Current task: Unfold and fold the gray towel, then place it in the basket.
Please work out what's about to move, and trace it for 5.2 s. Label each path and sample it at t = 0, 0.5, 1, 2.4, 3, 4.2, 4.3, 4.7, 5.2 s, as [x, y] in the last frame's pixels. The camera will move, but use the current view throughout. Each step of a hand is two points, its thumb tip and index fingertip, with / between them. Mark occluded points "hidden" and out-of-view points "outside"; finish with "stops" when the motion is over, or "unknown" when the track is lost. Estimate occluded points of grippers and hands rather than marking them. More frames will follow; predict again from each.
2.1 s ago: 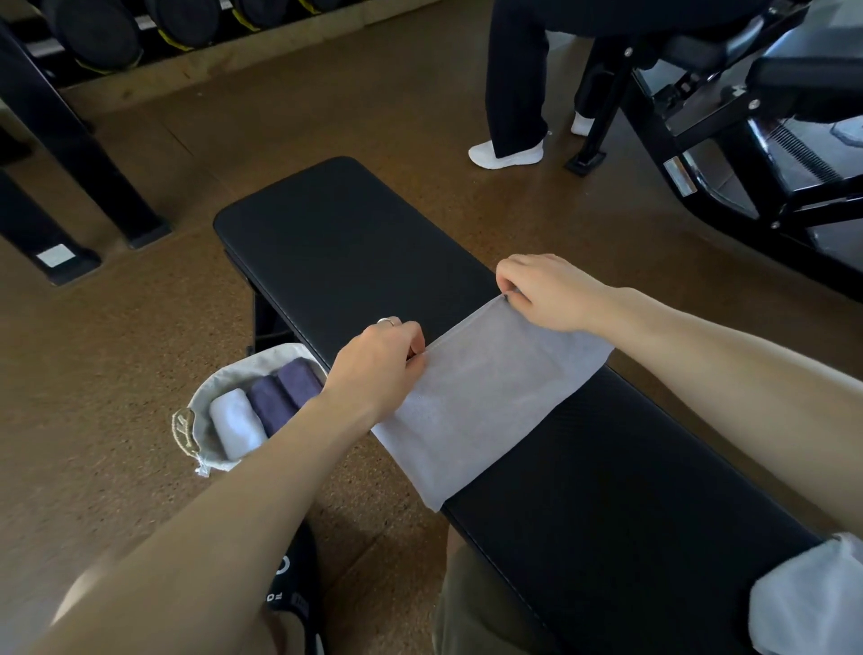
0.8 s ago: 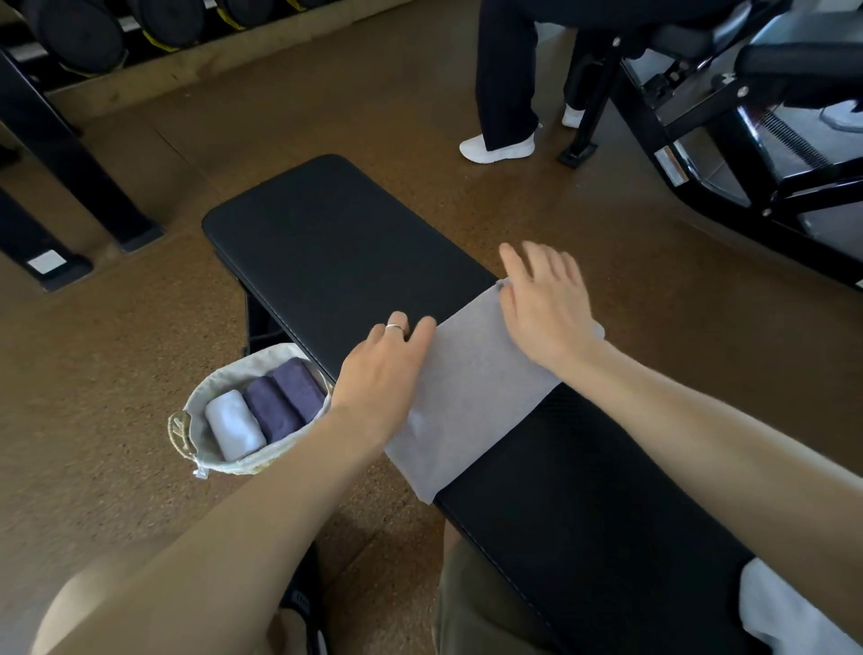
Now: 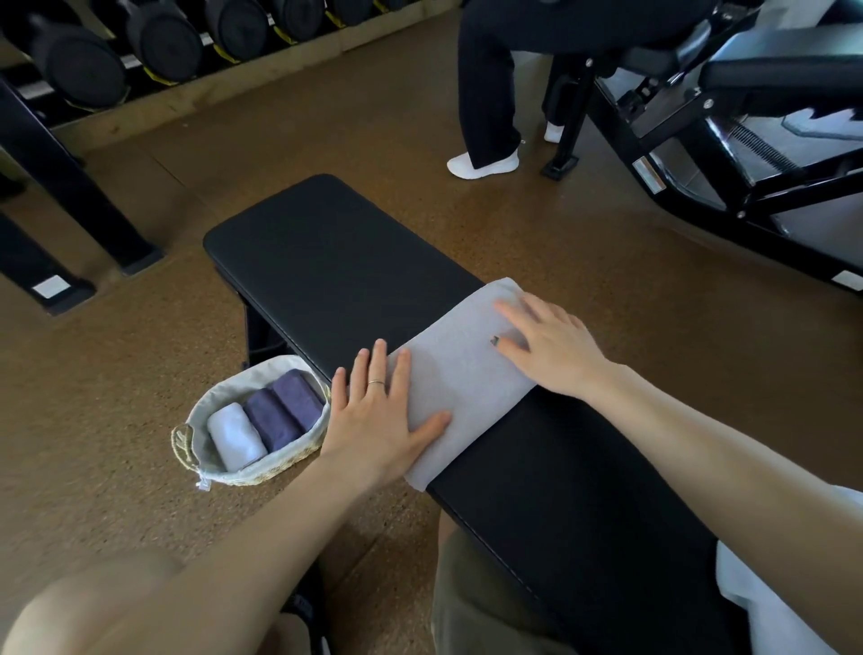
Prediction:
gray towel: [461, 378] [456, 376] [493, 420] [487, 436] [494, 439] [496, 441] [497, 443] [490, 432] [485, 422]
left hand: [445, 404]/[402, 343] [415, 458]/[405, 450] [355, 388]/[373, 389] [403, 410]/[354, 396] [408, 369]/[377, 361] [539, 597]/[521, 536] [541, 591]/[515, 529] [547, 565]/[530, 527] [522, 517]/[513, 516]
right hand: [502, 335]/[502, 302] [550, 319]/[551, 313] [587, 470]/[614, 453] [552, 424]/[575, 404] [572, 459]/[586, 443] [620, 478]/[599, 473] [619, 474]/[593, 466] [645, 476]/[592, 450] [606, 455]/[585, 442]

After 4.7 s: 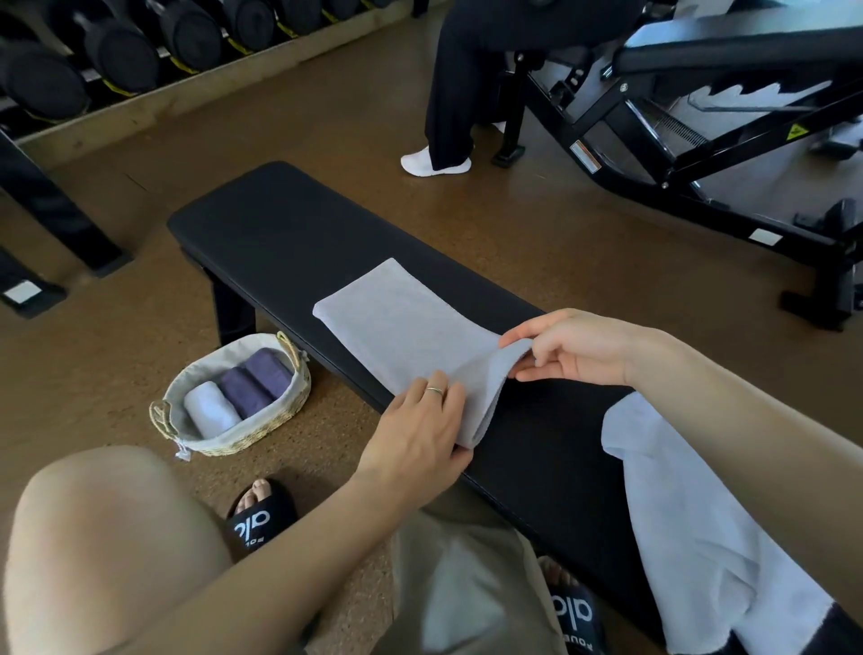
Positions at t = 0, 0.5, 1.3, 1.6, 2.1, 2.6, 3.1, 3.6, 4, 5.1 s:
gray towel: [415, 343] [409, 333] [403, 333] [403, 335] [401, 333] [398, 328] [388, 312] [383, 317] [377, 307] [368, 306]
left hand: [467, 443]/[451, 414] [439, 399]/[433, 401] [434, 381]/[413, 384] [407, 363]/[400, 371] [392, 396]/[412, 382] [419, 419]/[410, 398] [382, 350]/[380, 339] [354, 338]/[357, 328] [358, 357]/[378, 344] [328, 312]/[327, 314]
right hand: [540, 365]/[500, 351] [512, 354]/[495, 347] [468, 325]/[486, 343] [468, 324]/[485, 341] [474, 328]/[476, 317] [500, 362]/[458, 343] [461, 317]/[447, 316] [429, 298]/[449, 310] [435, 305]/[420, 302] [393, 279]/[417, 291]

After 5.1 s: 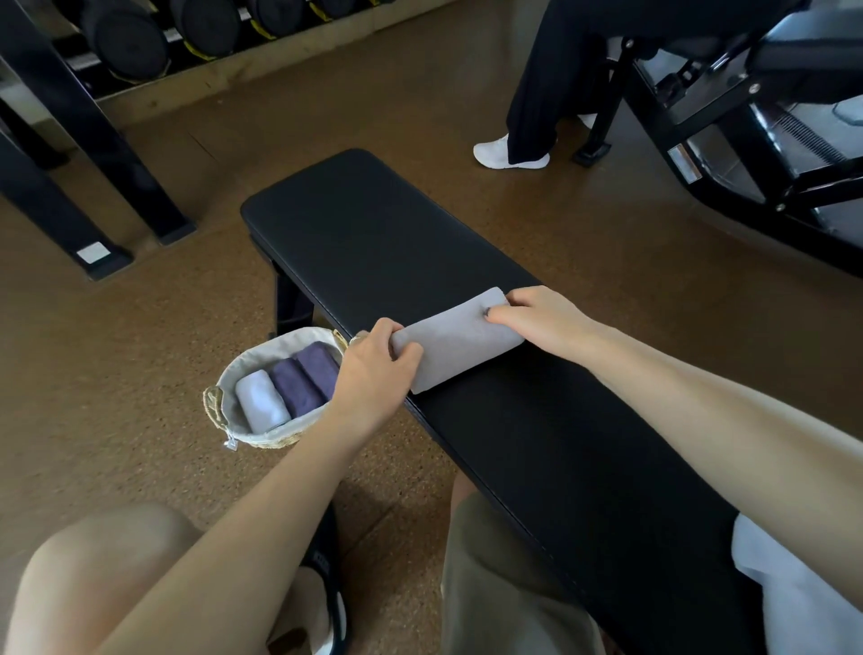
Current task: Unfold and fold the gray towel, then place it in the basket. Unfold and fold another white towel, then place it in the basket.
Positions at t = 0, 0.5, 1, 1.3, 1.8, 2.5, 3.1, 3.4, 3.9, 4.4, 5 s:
gray towel: [456, 339] [441, 378] [313, 404] [267, 386] [285, 360] [306, 375] [295, 365] stops
white towel: [798, 597] [798, 597] [798, 597] [798, 597] [798, 597] [798, 597] [798, 597] [798, 597] outside outside [667, 533]
left hand: [412, 342]/[408, 342] [407, 373]/[399, 380] [302, 366]/[305, 359] [253, 354]/[257, 348] [280, 338]/[271, 336] [300, 355]/[284, 346] [266, 323]/[275, 323] [428, 326]/[434, 323] [796, 630]/[809, 530] [764, 506]/[755, 518] [569, 308]/[551, 323]
right hand: [486, 310]/[512, 326] [480, 360]/[481, 348] [337, 420]/[334, 356] [268, 394]/[269, 391] [289, 363]/[302, 344] [315, 371]/[324, 362] [281, 358]/[279, 360] [480, 335]/[472, 335] [819, 614]/[824, 564] [858, 552]/[841, 495] [711, 543]/[697, 443]

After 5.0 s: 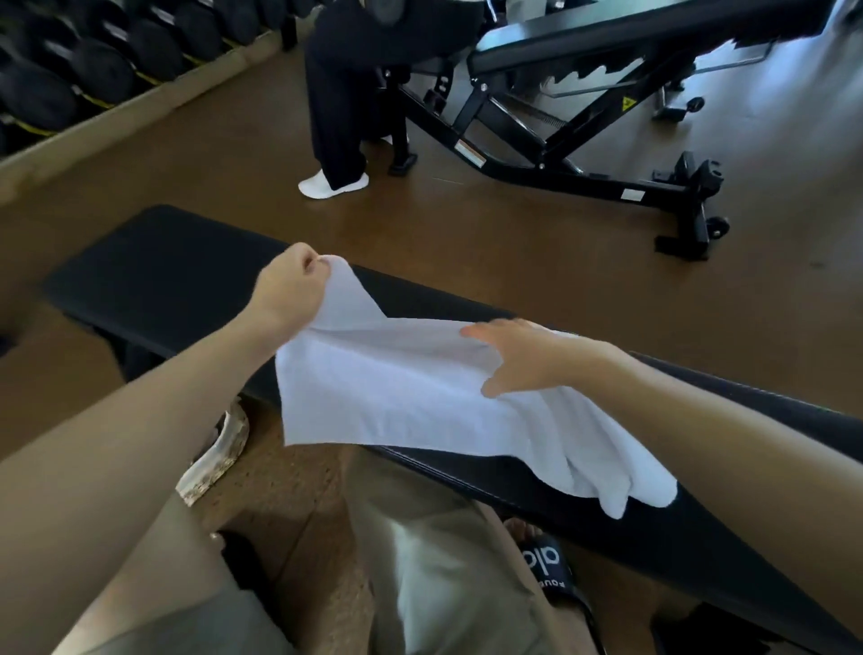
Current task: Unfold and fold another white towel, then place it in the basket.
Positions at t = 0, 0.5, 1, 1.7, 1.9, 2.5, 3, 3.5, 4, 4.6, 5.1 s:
white towel: [458, 392] [437, 412] [400, 383] [381, 349] [380, 349] [371, 352] [367, 333] [379, 343] [403, 355] [404, 362] [403, 367]
left hand: [322, 256]/[320, 273] [307, 349]/[290, 307] [269, 275]/[281, 281] [265, 305]/[250, 312] [239, 320]/[232, 317] [194, 308]/[183, 280] [397, 370]/[386, 324] [492, 431]/[486, 422] [533, 480]/[501, 438] [457, 528]/[485, 526] [499, 542]/[519, 541]
right hand: [485, 384]/[464, 325] [397, 318]/[395, 296] [331, 297]/[331, 271] [326, 230]/[332, 240] [329, 235]/[342, 246] [304, 231]/[326, 242] [481, 315]/[487, 301] [546, 350]/[544, 354] [573, 327]/[571, 302] [584, 326]/[582, 300] [584, 328]/[577, 305]

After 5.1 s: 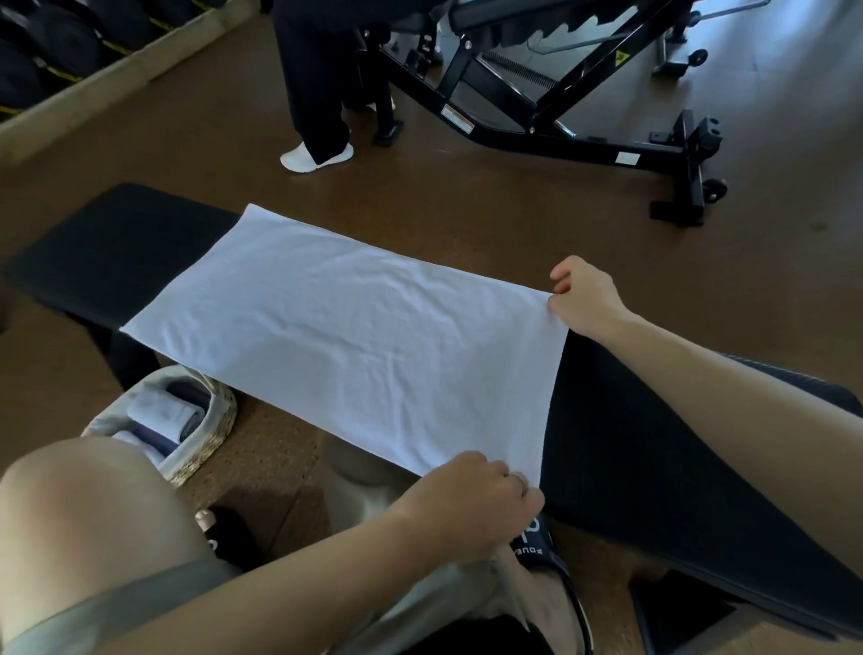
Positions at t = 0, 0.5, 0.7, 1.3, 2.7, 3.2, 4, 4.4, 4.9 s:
white towel: [364, 344] [365, 343] [362, 342] [362, 341] [373, 358] [362, 358] [334, 353] [337, 349] [330, 328]
left hand: [466, 515]/[485, 514] [525, 492]/[522, 489] [519, 503]/[541, 443] [520, 504]/[541, 430] [320, 301]/[314, 266] [237, 284]/[232, 258] [170, 286]/[175, 269] [163, 290]/[161, 267] [231, 291]/[225, 257]
right hand: [559, 299]/[553, 276] [513, 301]/[512, 285] [512, 319]/[522, 289] [505, 319]/[516, 288] [358, 281]/[371, 256] [302, 257]/[322, 238] [229, 231]/[246, 210] [222, 226]/[241, 209] [242, 254]/[257, 225]

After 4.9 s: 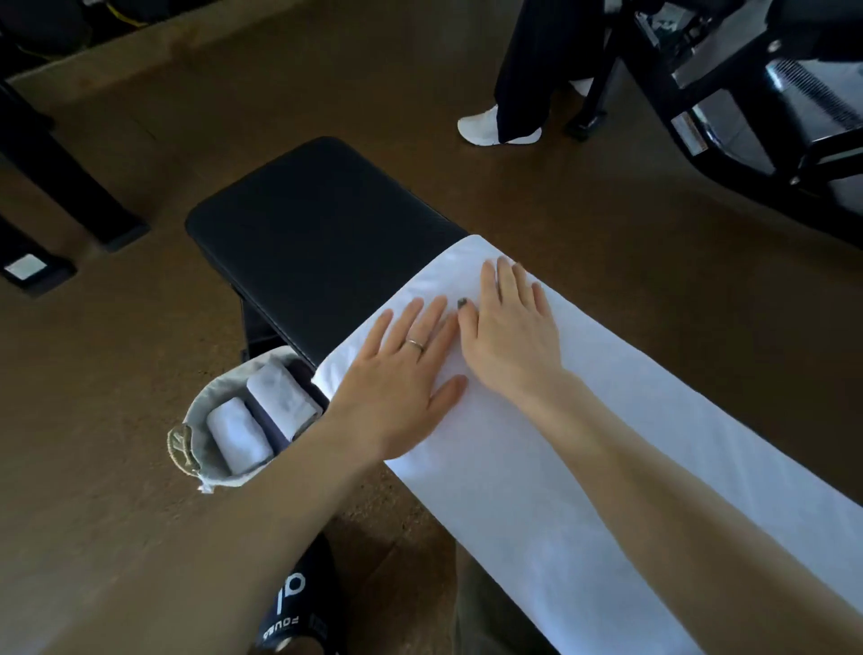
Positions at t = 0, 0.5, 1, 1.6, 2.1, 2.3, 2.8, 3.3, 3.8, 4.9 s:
white towel: [573, 466] [603, 488] [606, 499] [631, 516] [653, 535] [670, 560] [623, 529] [660, 569] [651, 543] [612, 510]
left hand: [460, 370]/[452, 305] [471, 356]/[451, 295] [625, 358]/[618, 307] [861, 540]/[830, 474] outside outside outside outside [677, 578]/[641, 470] [788, 623]/[759, 511]
right hand: [467, 301]/[490, 260] [541, 303]/[561, 265] [725, 430]/[724, 411] outside/[839, 493] outside outside outside outside [689, 583]/[710, 507] outside

